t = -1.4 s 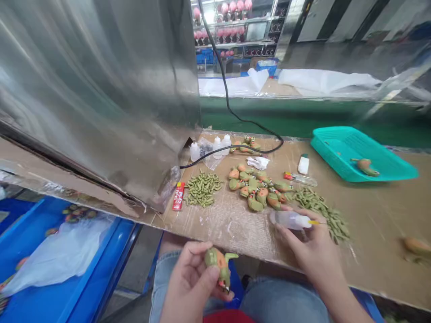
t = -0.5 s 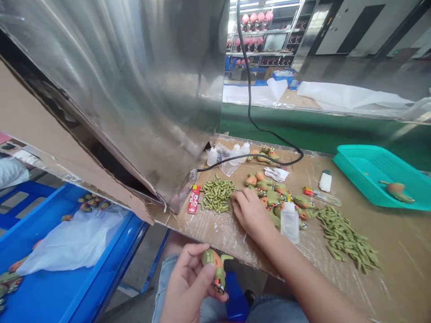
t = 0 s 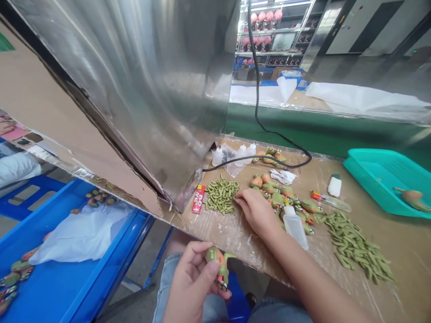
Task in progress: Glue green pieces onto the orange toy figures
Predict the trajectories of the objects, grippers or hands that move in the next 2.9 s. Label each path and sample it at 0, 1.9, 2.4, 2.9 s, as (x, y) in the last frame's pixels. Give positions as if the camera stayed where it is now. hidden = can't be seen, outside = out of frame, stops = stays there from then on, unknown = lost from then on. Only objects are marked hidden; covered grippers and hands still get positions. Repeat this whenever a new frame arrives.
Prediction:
orange and green toy figure: (218, 266) hidden outside hidden

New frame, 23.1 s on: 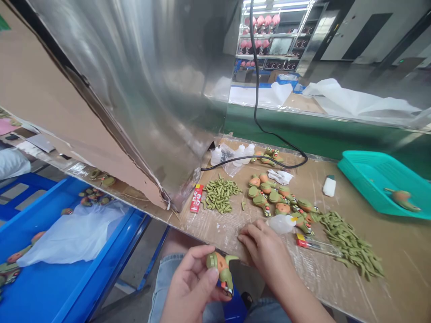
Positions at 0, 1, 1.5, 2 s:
orange and green toy figure: (220, 271) hidden hidden (273, 315)

